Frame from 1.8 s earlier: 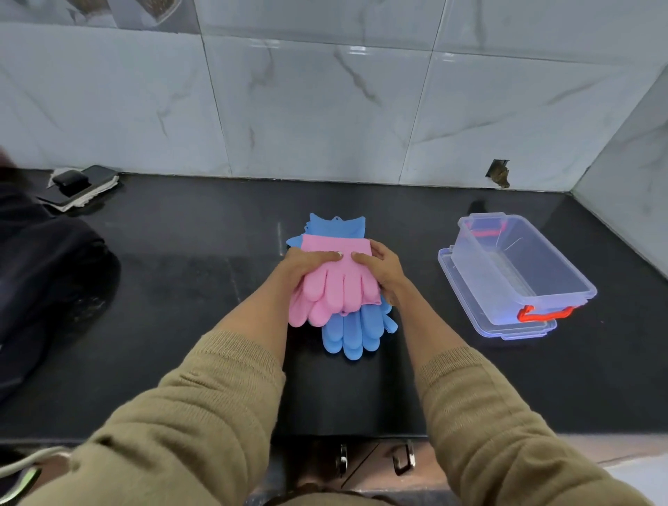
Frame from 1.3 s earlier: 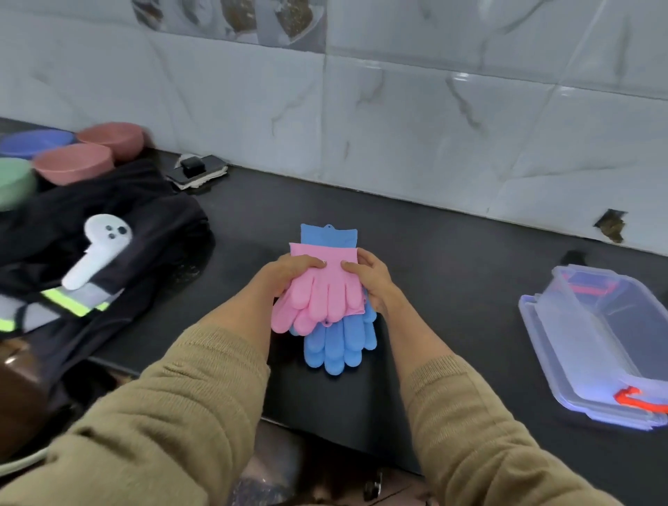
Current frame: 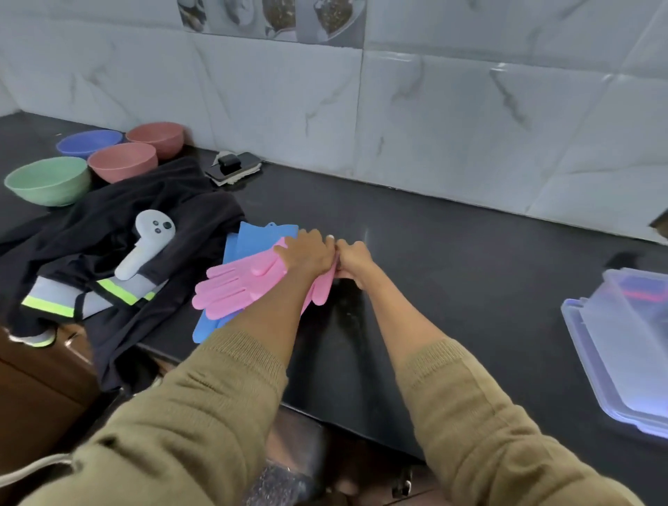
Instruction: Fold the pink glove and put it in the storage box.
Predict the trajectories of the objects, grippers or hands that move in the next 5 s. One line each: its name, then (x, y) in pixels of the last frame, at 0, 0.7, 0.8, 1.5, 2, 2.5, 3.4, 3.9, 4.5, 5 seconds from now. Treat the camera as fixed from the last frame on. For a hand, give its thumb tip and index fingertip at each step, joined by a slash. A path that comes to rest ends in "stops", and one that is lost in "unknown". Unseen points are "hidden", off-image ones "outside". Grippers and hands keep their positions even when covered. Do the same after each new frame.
pink rubber glove: (322, 284) (462, 304) (464, 304) (472, 323) (482, 315) (491, 321) (518, 331) stops
pink rubber glove: (248, 282) (248, 282) (248, 282) (248, 282) (248, 282) (248, 282) (248, 282) (320, 286) (375, 289) (383, 292)
left hand: (328, 236)/(314, 244) (416, 281)/(431, 268) (420, 280)/(436, 264) (448, 263)/(442, 277) (454, 270)/(443, 279) (460, 303)/(452, 302) (397, 259)/(392, 266) (323, 332)/(316, 338) (375, 290)/(378, 254) (377, 287)/(362, 263)
right hand: (338, 245)/(330, 255) (515, 304)/(507, 297) (510, 310)/(508, 283) (518, 277)/(498, 289) (518, 281)/(520, 289) (528, 315)/(534, 323) (435, 291)/(434, 289) (332, 295)/(336, 297) (412, 268)/(404, 282) (428, 283)/(441, 279)

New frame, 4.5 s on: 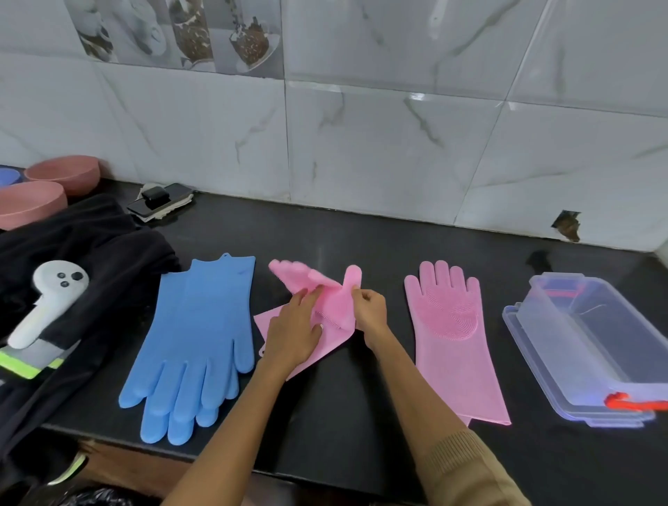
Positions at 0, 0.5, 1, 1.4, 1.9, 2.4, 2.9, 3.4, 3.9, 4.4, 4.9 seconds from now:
pink rubber glove: (453, 340) (453, 340) (453, 340) (453, 340) (453, 340) (467, 339) (459, 334) (480, 370) stops
pink rubber glove: (322, 315) (331, 317) (342, 327) (353, 330) (354, 330) (354, 318) (354, 320) (355, 331) (386, 303) (437, 332) (440, 346)
left hand: (319, 319)/(319, 281) (322, 314)/(305, 291) (307, 320)/(312, 318) (322, 328)/(317, 322) (318, 322)/(317, 316) (368, 320)/(363, 313) (376, 335)/(371, 323) (330, 314)/(321, 315) (361, 279)/(369, 265) (414, 319)/(404, 314) (410, 341)/(403, 347)
right hand: (355, 290)/(349, 306) (372, 303)/(384, 297) (373, 327)/(374, 334) (383, 327)/(386, 336) (387, 332)/(388, 337) (414, 322)/(413, 333) (402, 323)/(402, 326) (381, 318)/(385, 328) (407, 289)/(396, 267) (468, 330)/(473, 321) (473, 344)/(483, 354)

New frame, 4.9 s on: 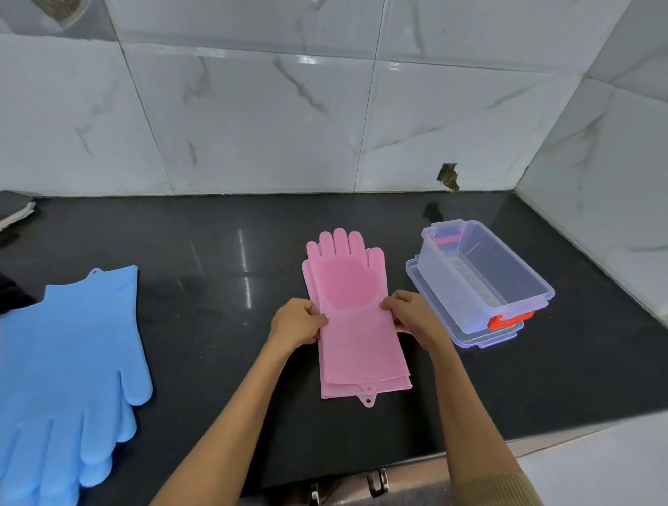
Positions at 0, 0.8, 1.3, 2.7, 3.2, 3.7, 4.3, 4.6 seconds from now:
pink rubber glove: (360, 389) (360, 389) (360, 389) (300, 342) (295, 338) (296, 333) (292, 327) (291, 339)
pink rubber glove: (354, 314) (354, 325) (353, 320) (300, 338) (295, 333) (295, 330) (291, 324) (292, 336)
left hand: (325, 316)/(319, 324) (325, 343)/(317, 347) (321, 331)/(312, 342) (256, 296)/(254, 313) (247, 296)/(252, 301) (276, 285)/(263, 279) (273, 292)/(268, 267) (271, 319)/(275, 294)
right hand: (383, 304)/(392, 311) (390, 334)/(396, 341) (388, 328)/(393, 331) (329, 290)/(333, 300) (322, 283)/(327, 290) (312, 280)/(320, 278) (294, 280)/(292, 262) (300, 297)/(291, 281)

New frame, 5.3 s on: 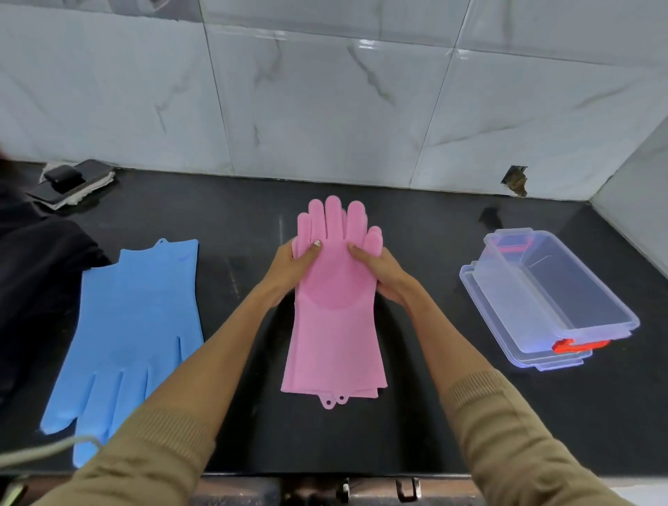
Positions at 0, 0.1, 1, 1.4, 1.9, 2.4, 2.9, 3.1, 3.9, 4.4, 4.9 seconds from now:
pink rubber glove: (334, 311) (333, 311) (330, 322) (336, 322) (338, 317) (339, 314) (336, 336) (326, 370) (334, 366) (330, 369) (334, 365)
pink rubber glove: (335, 308) (334, 308) (328, 320) (337, 319) (338, 313) (339, 311) (336, 332) (326, 360) (338, 358) (332, 360) (336, 357)
left hand: (321, 243)/(322, 241) (316, 237)/(320, 243) (332, 296)/(310, 246) (339, 297)/(296, 244) (331, 308)/(287, 246) (327, 324)/(327, 321) (286, 339)/(309, 322) (282, 340)/(302, 331) (305, 316)/(305, 335) (302, 322)/(294, 333) (316, 328)/(309, 338)
right hand: (343, 246)/(343, 246) (343, 240)/(343, 248) (346, 258)/(346, 256) (356, 246)/(348, 259) (340, 270)/(344, 255) (341, 276)/(338, 257) (348, 320)/(346, 309) (355, 360)/(335, 359) (365, 328)/(379, 345) (360, 336)/(377, 333) (356, 343)/(360, 339)

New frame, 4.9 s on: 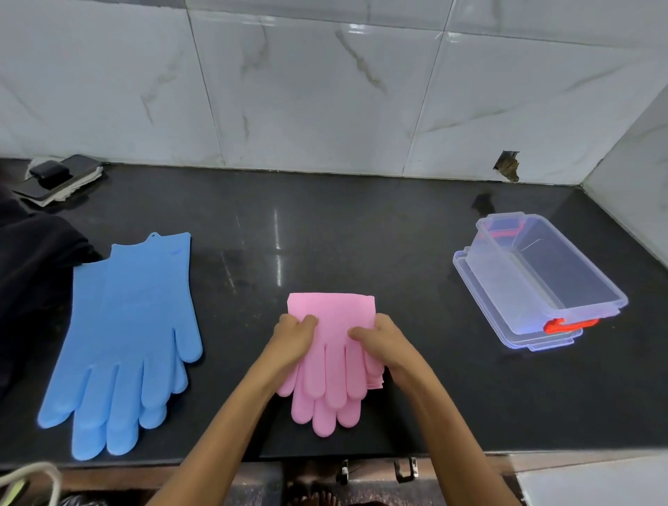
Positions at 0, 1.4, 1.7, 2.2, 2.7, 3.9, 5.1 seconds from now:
pink rubber glove: (330, 353) (336, 308) (337, 302) (333, 305) (328, 299) (542, 254) (514, 267)
pink rubber glove: (332, 344) (336, 308) (337, 302) (333, 305) (328, 299) (542, 254) (514, 267)
left hand: (311, 316)/(305, 327) (312, 276)/(304, 276) (302, 268)/(302, 261) (304, 278)/(277, 290) (302, 278)/(289, 283) (534, 241)/(492, 208) (503, 244)/(491, 249)
right hand: (352, 330)/(356, 326) (366, 278)/(367, 284) (372, 263)/(373, 280) (359, 269)/(382, 282) (350, 274)/(359, 287) (562, 230)/(564, 229) (512, 267)/(527, 257)

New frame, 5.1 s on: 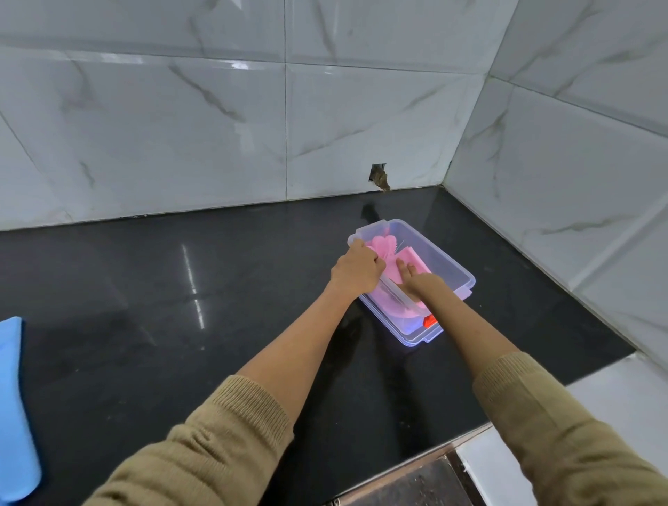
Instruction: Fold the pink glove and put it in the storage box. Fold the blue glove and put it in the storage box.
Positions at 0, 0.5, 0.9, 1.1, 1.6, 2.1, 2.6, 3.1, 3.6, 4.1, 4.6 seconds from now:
blue rubber glove: (12, 412) (12, 412) (12, 412) (12, 412) outside (139, 378) (208, 360) (215, 363) (174, 242) (179, 341) (161, 373)
left hand: (378, 254)/(372, 260) (327, 274)/(325, 253) (149, 328)/(131, 303) (39, 390)/(4, 369) (40, 408)/(20, 373) (199, 333)/(196, 310) (169, 358)/(161, 354) (183, 347)/(170, 347) (139, 218)/(144, 218) (150, 346)/(138, 344) (134, 420)/(116, 422)
right hand: (393, 272)/(406, 259) (380, 268)/(395, 272) (226, 318)/(233, 296) (145, 364)/(147, 347) (83, 386)/(55, 378) (198, 327)/(197, 317) (246, 306)/(247, 301) (225, 313)/(242, 315) (193, 189)/(191, 191) (233, 348)/(218, 346) (211, 368)/(214, 355)

